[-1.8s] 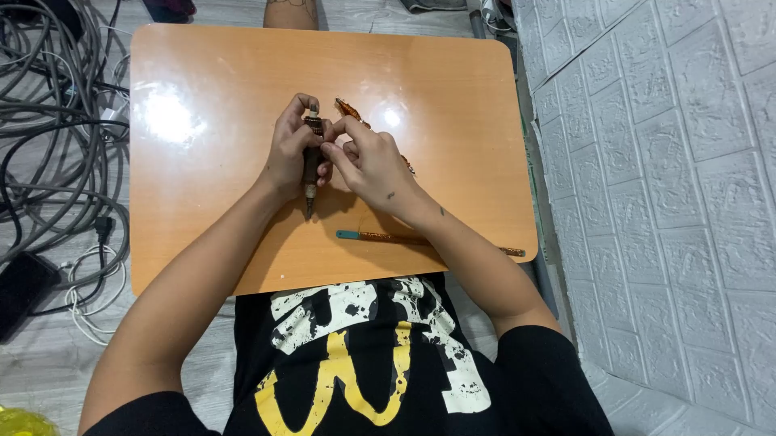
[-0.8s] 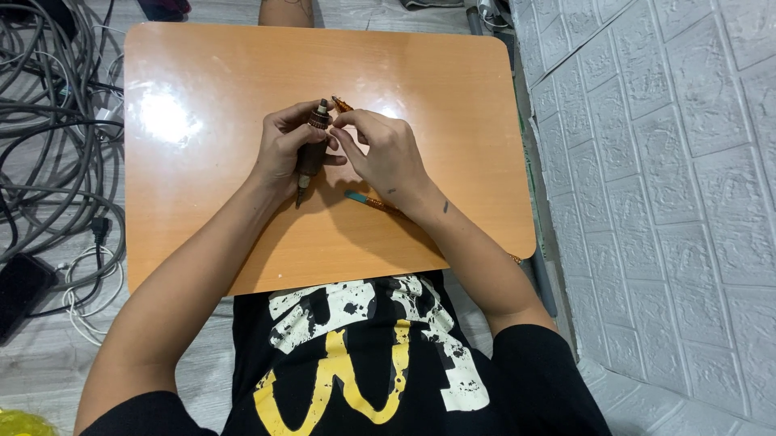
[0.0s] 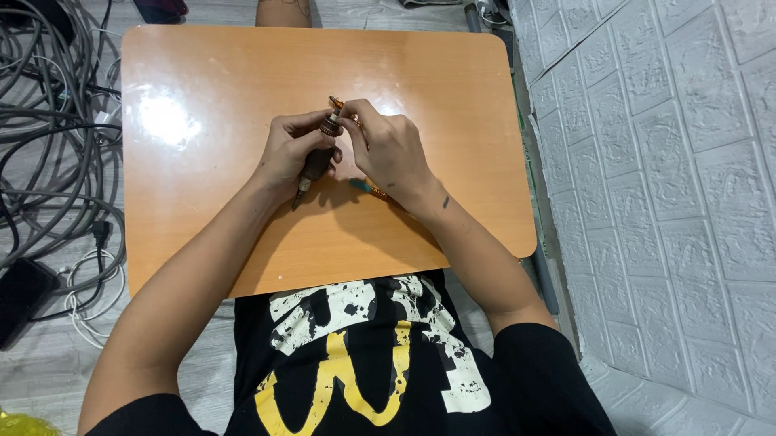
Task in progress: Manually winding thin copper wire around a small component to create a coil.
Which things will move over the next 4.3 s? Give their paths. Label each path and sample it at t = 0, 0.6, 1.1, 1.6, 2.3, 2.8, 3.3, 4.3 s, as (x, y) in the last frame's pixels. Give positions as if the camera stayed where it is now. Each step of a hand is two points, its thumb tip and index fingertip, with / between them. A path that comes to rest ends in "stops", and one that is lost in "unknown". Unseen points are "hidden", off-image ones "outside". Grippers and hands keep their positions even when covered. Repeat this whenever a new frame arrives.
copper-colored flat strip with teal end: (381, 194) (374, 184) (368, 181) (368, 181) (368, 181) hidden hidden hidden
left hand: (328, 139)/(338, 111) (327, 140)/(346, 112) (328, 138)/(348, 120) (331, 135)/(350, 125) (319, 139)/(342, 143) (320, 140)/(334, 146) (320, 142)/(334, 146) (310, 140)/(337, 144)
right hand: (342, 118)/(342, 115) (348, 115)/(346, 113) (351, 115)/(339, 114) (349, 117)/(337, 115) (343, 121)/(330, 121) stops

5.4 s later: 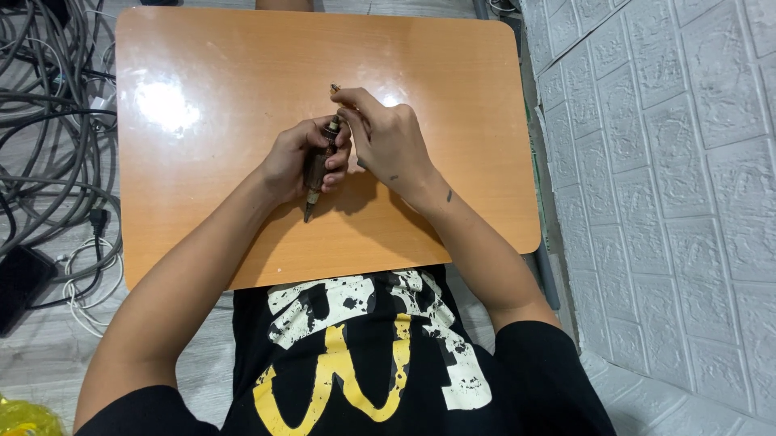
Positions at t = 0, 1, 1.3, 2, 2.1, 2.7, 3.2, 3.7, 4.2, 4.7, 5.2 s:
dark brown cylindrical component with metal shaft and copper coil: (319, 163) (312, 150) (312, 149) (311, 149) (309, 149) (323, 160) (324, 159) (325, 160) (325, 161) (329, 164) (326, 155)
left hand: (319, 137)/(337, 134) (312, 114)/(322, 113) (311, 112)/(323, 110) (310, 108)/(321, 113) (311, 107)/(322, 115) (329, 124)/(336, 139) (333, 138)/(343, 134) (332, 145)/(345, 135) (329, 148)/(344, 136) (334, 150)/(353, 133) (328, 114)/(343, 123)
right hand: (342, 107)/(329, 98) (344, 111)/(324, 114) (335, 119)/(325, 118) (341, 128)/(330, 120) (343, 122)/(332, 117) (355, 119)/(345, 118) (348, 110)/(340, 110) (347, 106)/(339, 106) (347, 103)/(338, 103) (355, 107)/(350, 100) (351, 111)/(348, 107)

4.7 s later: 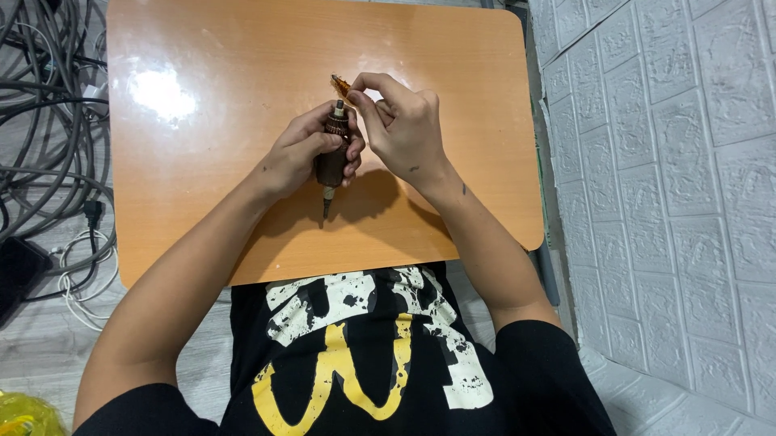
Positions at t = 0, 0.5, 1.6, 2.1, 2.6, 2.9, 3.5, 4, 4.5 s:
dark brown cylindrical component with metal shaft and copper coil: (331, 157) (328, 148) (316, 129) (300, 114) (309, 127) (305, 133) stops
left hand: (336, 143)/(355, 126) (330, 106)/(345, 115) (313, 86)/(324, 88) (280, 63)/(294, 67) (300, 77)/(314, 84) (293, 85)/(309, 89) (281, 92)/(304, 89) (297, 107)/(307, 87) (303, 115)/(310, 95)
right hand: (359, 99)/(353, 92) (354, 103)/(352, 98) (482, 348)/(490, 349) (436, 313)/(457, 345) (319, 118)/(317, 100) (318, 107)/(315, 107) (323, 108)/(317, 104) (315, 128)/(305, 120) (318, 131)/(313, 129)

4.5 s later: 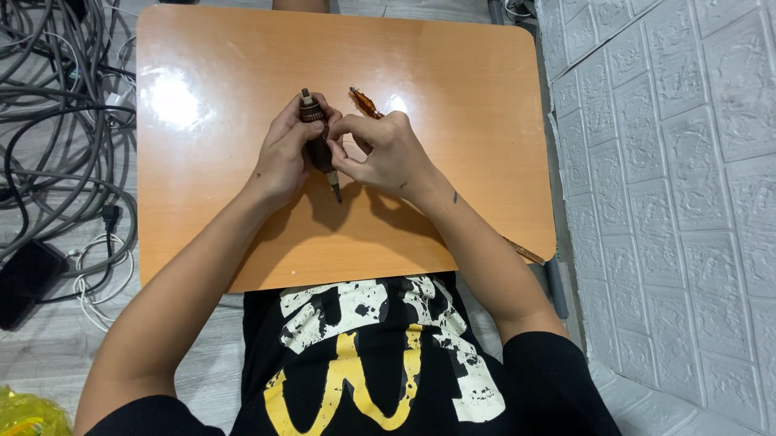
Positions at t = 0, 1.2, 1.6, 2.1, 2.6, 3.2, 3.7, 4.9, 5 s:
dark brown cylindrical component with metal shaft and copper coil: (319, 145) (312, 139) (314, 142) (311, 136) (315, 138) (311, 216) (320, 237) (328, 238) (327, 238)
copper-colored flat strip with teal end: (520, 248) (520, 248) (520, 248) (520, 248) (520, 248) (517, 250) (489, 210) (483, 203) (481, 201)
left hand: (318, 124)/(325, 105) (317, 134)/(330, 116) (321, 134)/(335, 109) (322, 129)/(329, 95) (324, 133)/(329, 95) (322, 210)/(343, 170) (327, 230)/(361, 203) (336, 231)/(360, 198) (336, 231)/(364, 198)
right hand: (333, 141)/(328, 139) (342, 128)/(334, 126) (331, 126)/(331, 130) (336, 122)/(332, 126) (340, 123)/(332, 127) (354, 207)/(362, 210) (351, 237)/(375, 237) (368, 237)/(394, 241) (367, 237)/(396, 244)

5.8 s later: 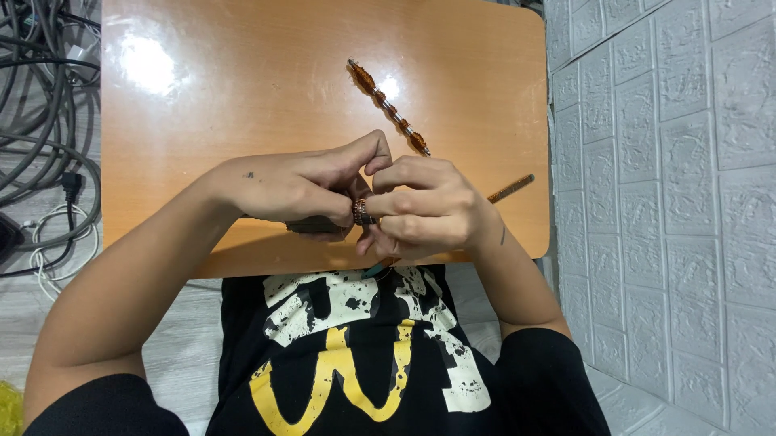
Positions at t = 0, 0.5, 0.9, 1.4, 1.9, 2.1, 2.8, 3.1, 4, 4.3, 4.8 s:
dark brown cylindrical component with metal shaft and copper coil: (323, 222) (322, 122) (308, 120) (307, 125) (317, 139) (316, 141) (318, 141) (319, 143) (322, 140) (321, 136) (317, 129)
copper-colored flat strip with teal end: (500, 195) (440, 249) (427, 229) (428, 229) (430, 221) stops
left hand: (337, 211)/(361, 178) (323, 102)/(335, 49) (309, 102)/(336, 60) (308, 109)/(336, 71) (327, 120)/(353, 98) (326, 123)/(355, 100) (327, 121)/(353, 100) (329, 115)/(351, 95) (320, 110)/(351, 94) (323, 103)/(347, 87) (315, 93)/(337, 75)
right hand: (370, 218)/(383, 228) (343, 132)/(357, 116) (334, 104)/(340, 102) (341, 98)/(339, 97) (347, 99)/(340, 91) (345, 98)/(340, 91) (344, 99)/(338, 89) (344, 92)/(330, 86) (354, 85)/(344, 79) (351, 88)/(346, 79) (336, 125)/(327, 125)

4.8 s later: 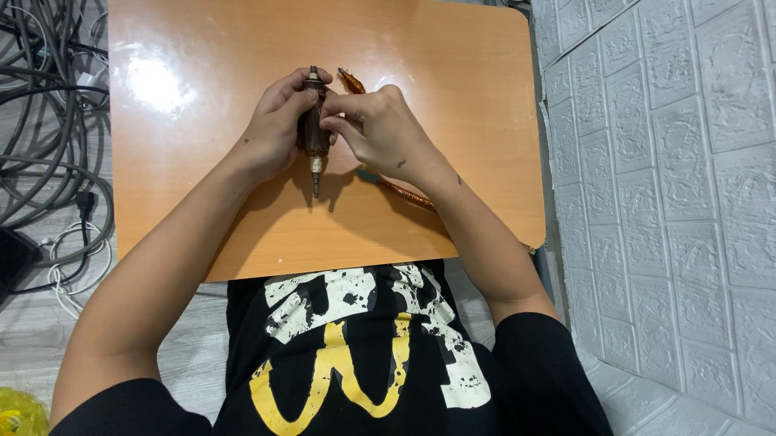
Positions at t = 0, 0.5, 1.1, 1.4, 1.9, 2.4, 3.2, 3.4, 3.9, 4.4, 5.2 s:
dark brown cylindrical component with metal shaft and copper coil: (315, 130) (317, 133) (325, 145) (328, 147) (323, 148) (319, 148) (316, 142) (316, 144) (309, 155) (308, 240) (296, 212)
copper-colored flat strip with teal end: (423, 201) (423, 201) (428, 188) (433, 192) (434, 196) (433, 196) (431, 192) (433, 196) (445, 205) (443, 221) (436, 232)
left hand: (312, 95)/(332, 78) (321, 109)/(339, 91) (332, 123)/(350, 108) (335, 126)/(353, 111) (336, 128)/(353, 115) (336, 120)/(350, 121) (325, 127)/(342, 96) (326, 129)/(340, 107) (323, 134)/(341, 114) (307, 252)/(343, 257) (324, 205)/(350, 199)
right hand: (331, 121)/(322, 122) (340, 108)/(339, 106) (347, 92)/(348, 86) (351, 85)/(349, 81) (352, 84)/(348, 76) (349, 85)/(349, 79) (351, 84)/(352, 83) (346, 84)/(350, 84) (353, 90)/(348, 78) (377, 151)/(379, 138) (357, 218)/(375, 207)

